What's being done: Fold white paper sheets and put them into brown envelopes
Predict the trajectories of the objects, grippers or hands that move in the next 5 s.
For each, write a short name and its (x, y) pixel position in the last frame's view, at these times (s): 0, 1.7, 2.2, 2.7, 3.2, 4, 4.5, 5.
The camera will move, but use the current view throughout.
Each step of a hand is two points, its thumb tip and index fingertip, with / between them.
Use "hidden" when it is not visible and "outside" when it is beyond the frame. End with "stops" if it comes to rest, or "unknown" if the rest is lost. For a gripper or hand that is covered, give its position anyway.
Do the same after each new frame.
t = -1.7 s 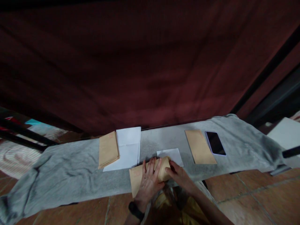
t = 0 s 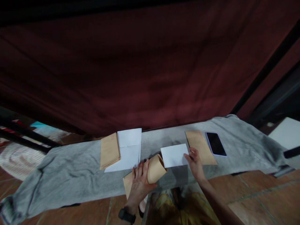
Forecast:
brown envelope: (144, 176) (155, 172) (157, 171) (163, 155) (168, 152) (163, 154) stops
left hand: (152, 183)/(148, 161) (161, 183)/(160, 159) (163, 183)/(161, 159) (163, 173)/(162, 168) (171, 171)/(168, 164) (166, 158)/(165, 149) (168, 147)/(166, 139) (167, 172)/(168, 161)

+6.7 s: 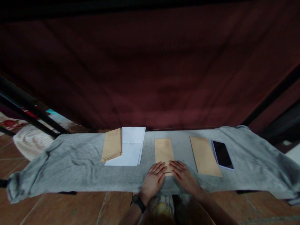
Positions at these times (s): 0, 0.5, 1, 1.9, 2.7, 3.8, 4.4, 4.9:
left hand: (163, 176)/(168, 169) (161, 174)/(168, 167) (171, 155)/(172, 147) (169, 181)/(169, 167) (164, 191)/(163, 172) (162, 187)/(165, 174) (175, 160)/(173, 150) (171, 149)/(170, 141)
right hand: (174, 173)/(169, 166) (169, 185)/(166, 172) (169, 185)/(166, 173) (172, 186)/(166, 176) (176, 188)/(172, 175) stops

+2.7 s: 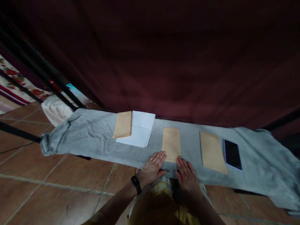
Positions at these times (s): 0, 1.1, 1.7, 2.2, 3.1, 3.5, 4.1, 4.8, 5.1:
left hand: (166, 173)/(168, 157) (165, 169)/(170, 159) (181, 149)/(180, 140) (178, 138)/(178, 131) (172, 160)/(175, 151) (169, 160)/(172, 151) (170, 161)/(172, 150) (169, 160)/(169, 148) (165, 157)/(164, 147)
right hand: (178, 173)/(177, 161) (179, 173)/(177, 161) (178, 172)/(177, 161) (179, 172)/(177, 161) (179, 175)/(178, 163) (179, 175)/(178, 163) (171, 173)/(171, 161) (178, 174)/(177, 162) (178, 173)/(178, 161)

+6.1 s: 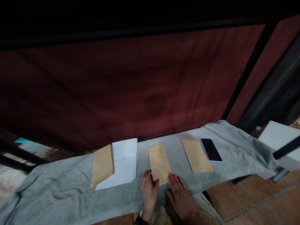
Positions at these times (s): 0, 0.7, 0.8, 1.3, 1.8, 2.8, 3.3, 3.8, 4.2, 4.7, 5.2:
brown envelope: (159, 164) (184, 147) (191, 151) (196, 154) stops
creased white paper sheet: (121, 162) (121, 162) (121, 162) (121, 162) (121, 162) (120, 163) (120, 168) (154, 171) (162, 164) (162, 163) (161, 161)
left hand: (156, 180)/(152, 174) (169, 174)/(167, 172) (168, 177)/(166, 176) (165, 182)/(164, 182) (110, 179)/(109, 176) (128, 181)/(126, 171) (127, 190)/(132, 178) (171, 188)/(173, 180) (161, 191)/(166, 179) (163, 181)/(163, 168) (152, 180)/(150, 168)
right hand: (169, 192)/(167, 178) (192, 165)/(191, 170) (196, 166)/(196, 171) (200, 168)/(200, 171) (200, 176)/(199, 178) (176, 184)/(172, 181) (176, 184)/(172, 181) (173, 173)/(171, 170) (182, 172)/(180, 166) (165, 175)/(160, 167) (173, 173)/(173, 161)

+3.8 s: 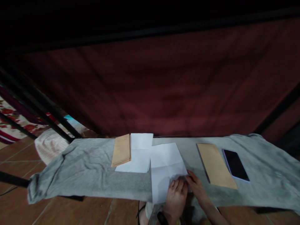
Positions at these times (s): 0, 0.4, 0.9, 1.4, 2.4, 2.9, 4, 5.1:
creased white paper sheet: (168, 168) (176, 163) stops
left hand: (183, 190)/(187, 182) (172, 189)/(178, 179) (176, 181)/(177, 168) (165, 176)/(164, 164) (168, 154)/(167, 146) (173, 148)/(172, 140) (166, 166)/(166, 156) (167, 182)/(164, 169)
right hand: (187, 176)/(184, 172) (197, 177)/(195, 171) (178, 175)/(174, 166) (186, 176)/(188, 164) (177, 149)/(177, 143) (180, 148)/(182, 142) (174, 168)/(174, 159) (188, 179)/(190, 167)

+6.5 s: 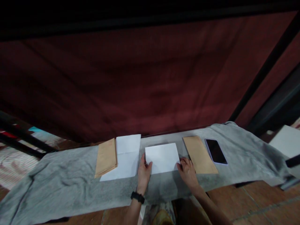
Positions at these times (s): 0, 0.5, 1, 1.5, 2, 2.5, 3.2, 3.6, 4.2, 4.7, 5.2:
creased white paper sheet: (162, 158) (163, 160) (163, 159) (163, 159) (162, 159) (162, 160) (163, 159) (163, 160) (162, 159) (166, 154) (166, 168)
right hand: (179, 163)/(178, 163) (169, 162)/(169, 153) (169, 159)/(168, 151) (173, 160)/(173, 150) (163, 157)/(163, 149) (168, 158)/(169, 149) (173, 159)/(175, 150) (173, 159)/(175, 150) (173, 159)/(175, 150) (184, 160)/(184, 151) (166, 171)/(161, 164)

